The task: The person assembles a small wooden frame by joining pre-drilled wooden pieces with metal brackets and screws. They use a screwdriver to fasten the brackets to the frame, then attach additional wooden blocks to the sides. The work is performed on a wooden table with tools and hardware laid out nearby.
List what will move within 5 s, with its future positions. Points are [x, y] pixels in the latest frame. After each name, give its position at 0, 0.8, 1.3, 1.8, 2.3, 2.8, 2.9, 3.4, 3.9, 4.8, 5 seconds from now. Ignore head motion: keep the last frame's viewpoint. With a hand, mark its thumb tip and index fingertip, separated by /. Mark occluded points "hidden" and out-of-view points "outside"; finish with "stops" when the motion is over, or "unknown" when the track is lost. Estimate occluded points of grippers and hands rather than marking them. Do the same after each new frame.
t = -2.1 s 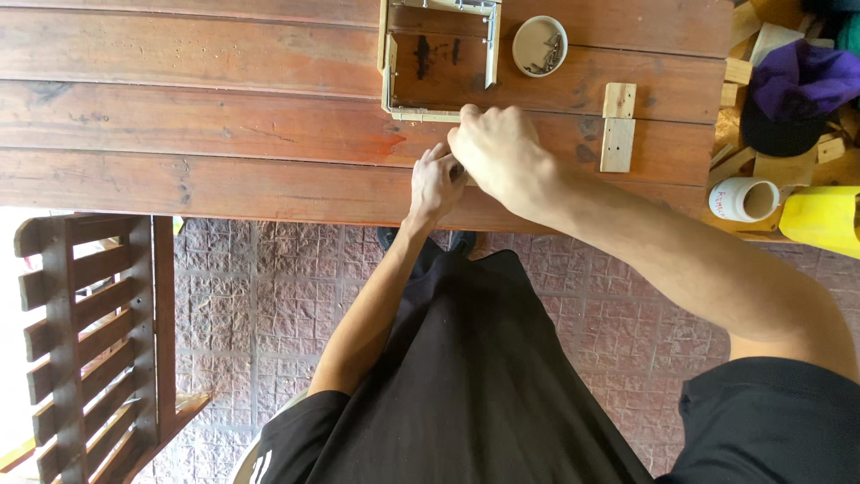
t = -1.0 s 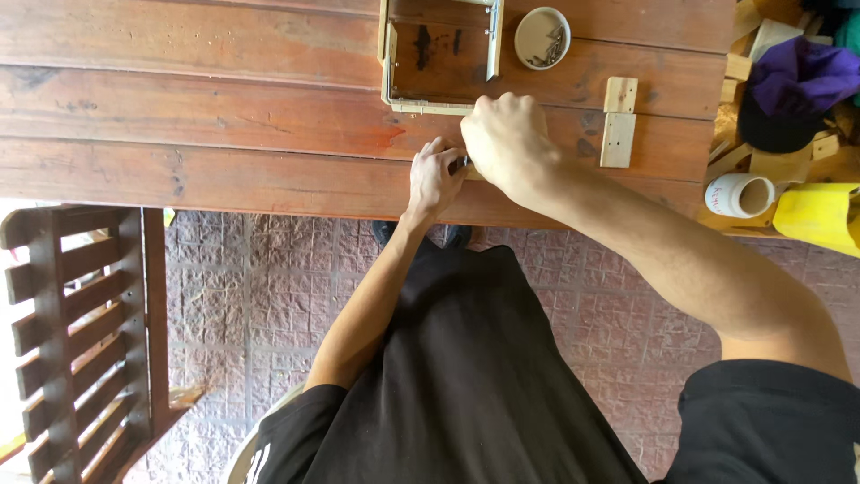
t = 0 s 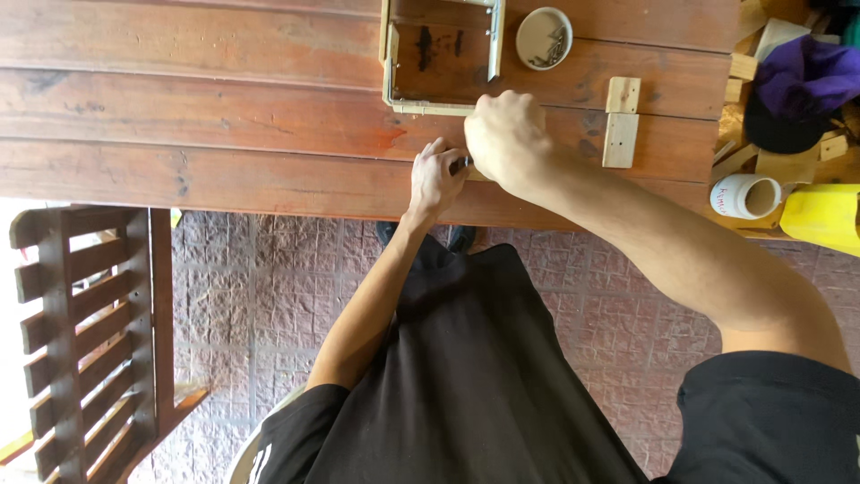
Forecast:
screwdriver with black and green handle: hidden [477, 156] [470, 150] [462, 154] [457, 142] [469, 153] [478, 146] [483, 150] [487, 140] [488, 157] [498, 146]
right hand: [496, 141]/[502, 142] [454, 89]/[480, 155] [497, 80]/[477, 135] [459, 102]/[467, 150] [449, 110]/[444, 153] [464, 114]/[470, 157] [494, 100]/[481, 146] [533, 104]/[500, 138] [495, 96]/[486, 137] [493, 98]/[484, 154] [499, 102]/[484, 146]

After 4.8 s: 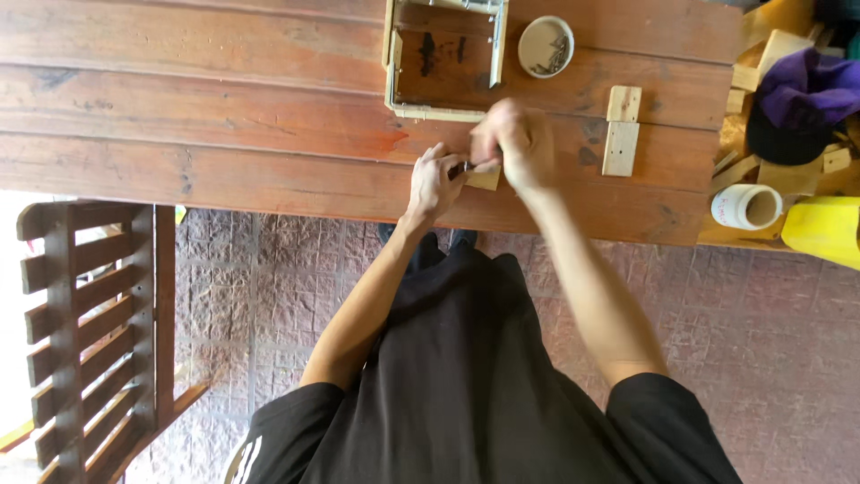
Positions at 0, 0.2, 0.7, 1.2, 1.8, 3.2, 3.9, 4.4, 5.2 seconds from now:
screwdriver with black and green handle: [489, 160] [499, 149] [499, 149] [498, 154] [496, 155] [489, 151] [493, 156] [506, 148] [511, 154]
right hand: [495, 103]/[486, 158] [501, 107]/[485, 150] [504, 120]/[499, 141] [510, 124]/[492, 153] [537, 105]/[507, 113] [505, 98]/[502, 130] [485, 109]/[467, 130] [510, 118]/[483, 118] [508, 121]/[488, 127]

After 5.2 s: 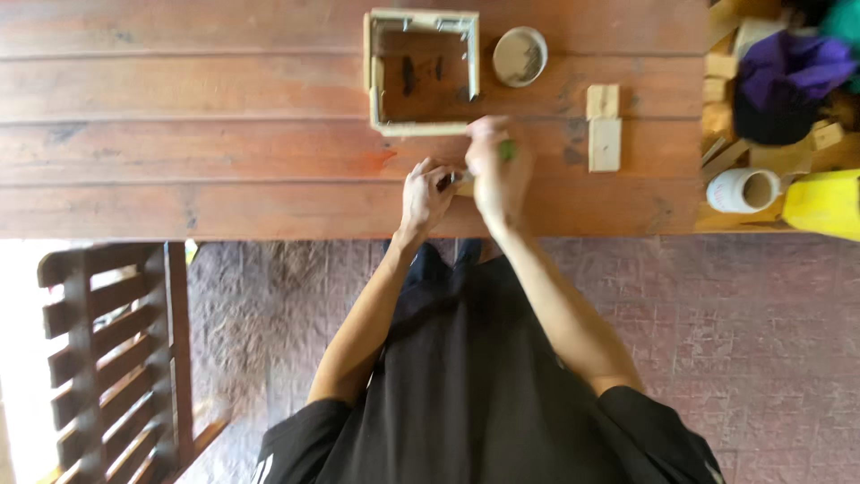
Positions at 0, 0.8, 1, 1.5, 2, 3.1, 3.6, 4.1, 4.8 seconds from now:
screwdriver with black and green handle: [489, 160] [600, 188] [605, 166] [591, 152] [578, 137] [539, 144] stops
small metal screw: hidden hidden hidden hidden hidden hidden hidden [521, 61] [466, 157]
left hand: [459, 188]/[460, 182] [473, 195]/[461, 169] [476, 194]/[461, 170] [460, 196]/[460, 183] stops
right hand: [483, 129]/[466, 137] [644, 201]/[613, 181] [647, 199]/[600, 188] [612, 195]/[582, 184] [550, 193]/[560, 185] [534, 59]/[533, 55] [525, 56]/[524, 61] [525, 51]/[528, 52] [473, 160]/[468, 158]

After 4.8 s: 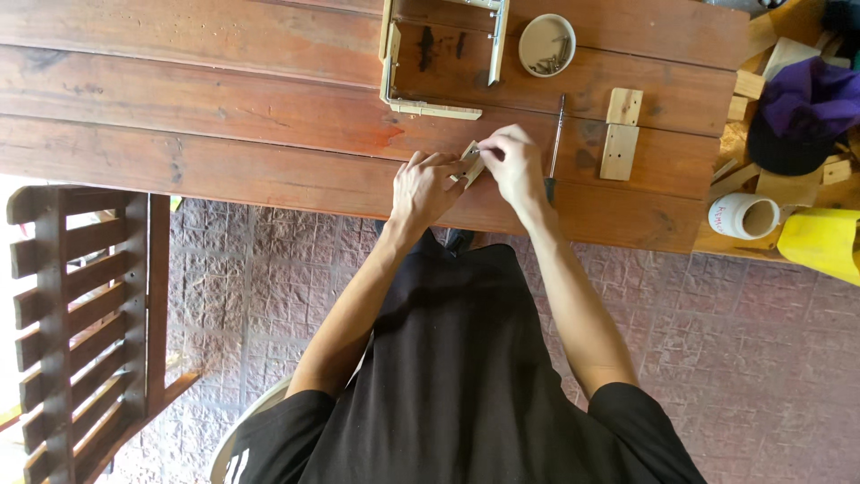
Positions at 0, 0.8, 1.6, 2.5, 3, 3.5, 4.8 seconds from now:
screwdriver with black and green handle: [555, 153] [555, 153] [555, 153] [531, 182] [530, 181] [523, 149] [475, 138]
left hand: [463, 184]/[466, 171] [464, 184]/[466, 170] [463, 187]/[464, 170] [464, 164]/[471, 152] [464, 162]/[469, 152] [467, 161]/[472, 149] [461, 162]/[462, 151]
right hand: [484, 153]/[479, 150] [468, 157]/[474, 147] [520, 166]/[539, 172] [548, 217]/[548, 195] [551, 211]/[546, 190] [554, 164]/[536, 157] [482, 124]/[470, 118]

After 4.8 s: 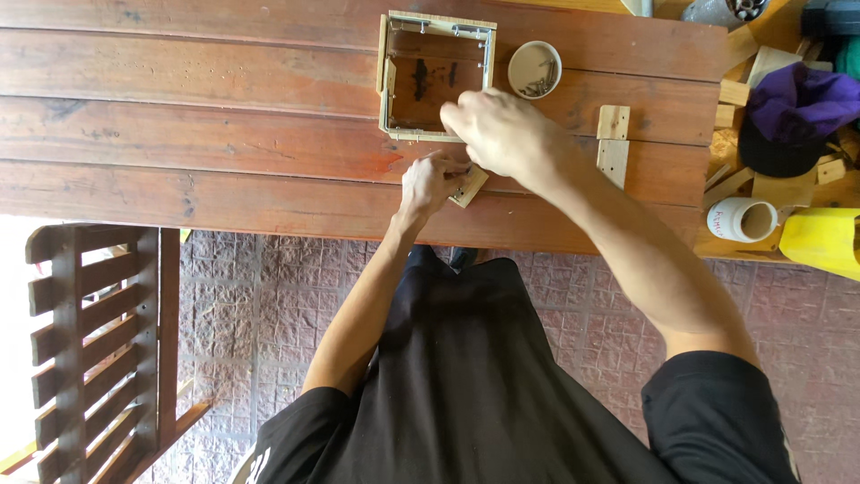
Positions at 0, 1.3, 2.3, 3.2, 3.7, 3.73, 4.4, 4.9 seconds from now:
screwdriver with black and green handle: [473, 159] [458, 126] hidden hidden [503, 175] [505, 176] [517, 213] [515, 222]
left hand: [462, 181]/[462, 170] [466, 179]/[466, 170] [474, 203]/[461, 182] [474, 203]/[463, 175] [463, 199]/[462, 177] [463, 199]/[461, 177] [472, 192]/[458, 179] [467, 200]/[457, 178]
right hand: [480, 144]/[468, 139] [442, 128]/[434, 98] [456, 135]/[458, 136] [479, 138]/[482, 135] [516, 178]/[532, 176] [517, 182]/[534, 180] [518, 228]/[531, 230] [518, 239]/[528, 245]

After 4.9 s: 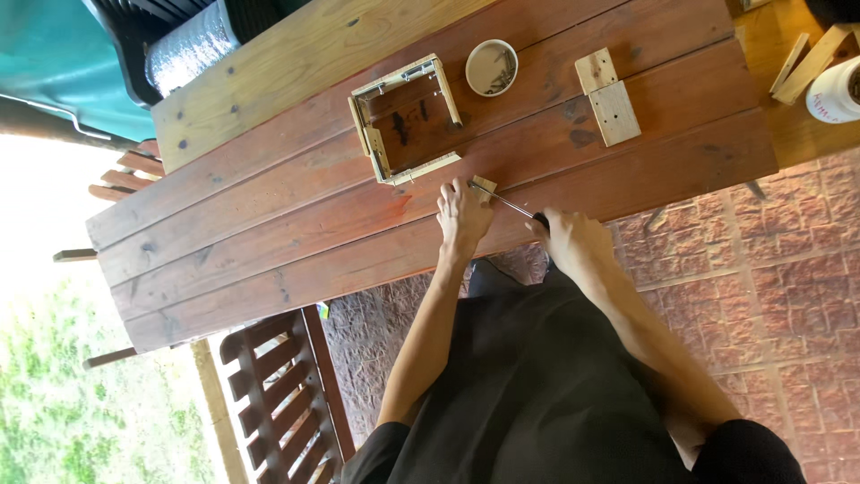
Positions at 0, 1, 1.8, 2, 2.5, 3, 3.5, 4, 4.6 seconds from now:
screwdriver with black and green handle: [521, 211] [514, 214] [512, 213] [512, 215] [512, 212] [510, 217] [500, 221] [496, 212] [496, 215]
small wooden block with metal bracket: [480, 191] [452, 182] stops
small metal screw: [476, 186] [458, 186] stops
left hand: [486, 207]/[469, 190] [452, 191]/[450, 173] stops
right hand: [529, 227]/[547, 228] [531, 234]/[536, 220] [527, 231]/[532, 219] [525, 233]/[530, 220] [527, 230]/[533, 218] [522, 221]/[529, 242] [506, 231]/[508, 230] [506, 227]/[494, 220] [510, 230]/[501, 222]

